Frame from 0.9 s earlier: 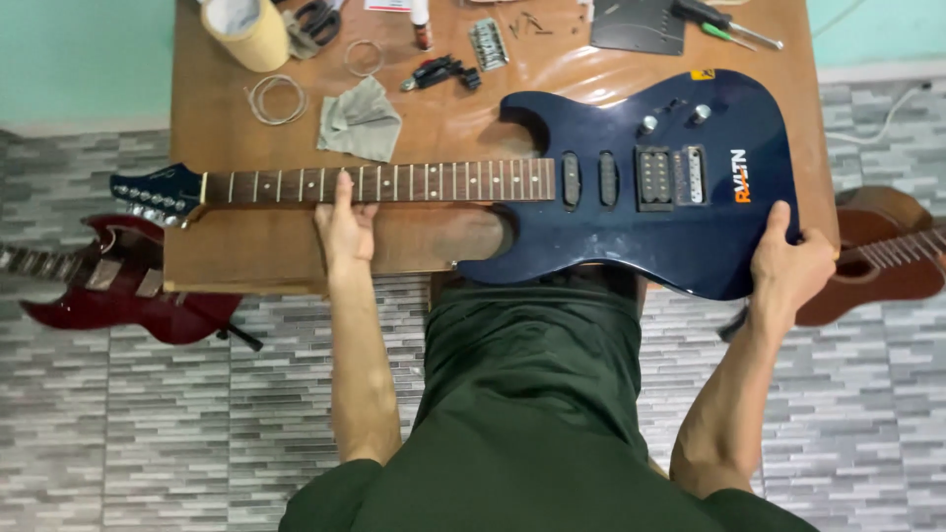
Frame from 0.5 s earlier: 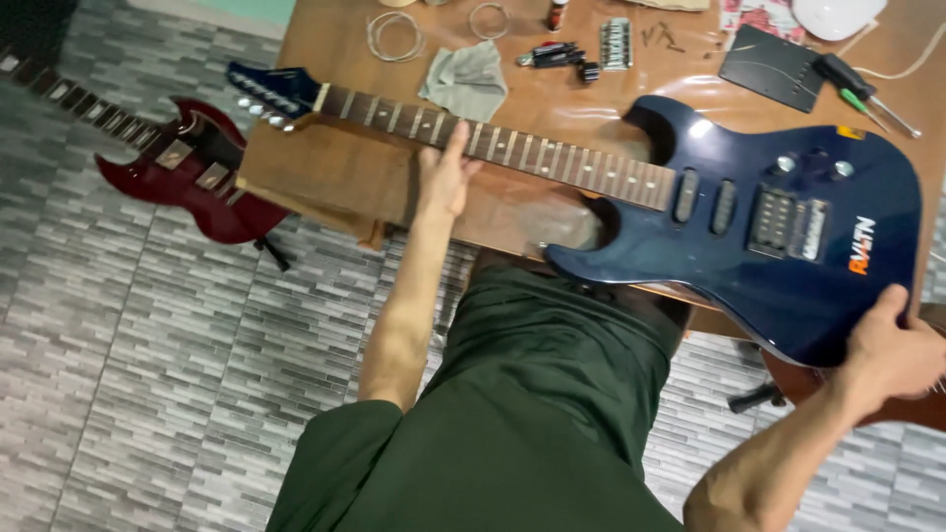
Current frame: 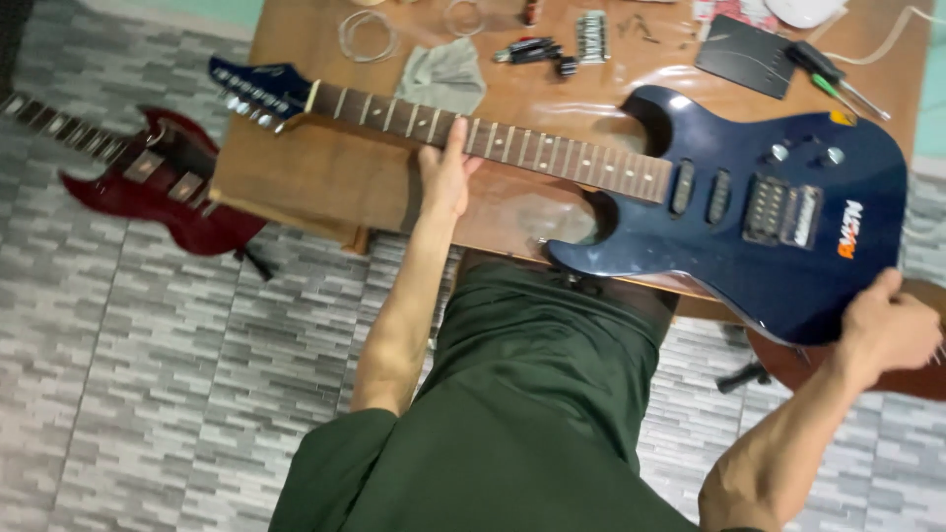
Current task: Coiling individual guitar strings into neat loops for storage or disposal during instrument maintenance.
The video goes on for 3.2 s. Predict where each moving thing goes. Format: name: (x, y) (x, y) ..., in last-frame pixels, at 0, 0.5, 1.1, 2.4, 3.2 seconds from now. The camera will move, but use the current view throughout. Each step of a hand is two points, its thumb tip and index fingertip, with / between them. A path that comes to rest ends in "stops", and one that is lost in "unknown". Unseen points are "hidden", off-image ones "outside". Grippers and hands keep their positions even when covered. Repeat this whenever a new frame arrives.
left hand: (458, 121)/(453, 130) (497, 142)/(494, 166) (585, 232)/(577, 229) (503, 139)/(479, 106) (503, 138)/(481, 107)
right hand: (901, 274)/(891, 302) (862, 239)/(885, 257) (714, 220)/(753, 196) (732, 213)/(787, 186) (744, 214)/(792, 192)

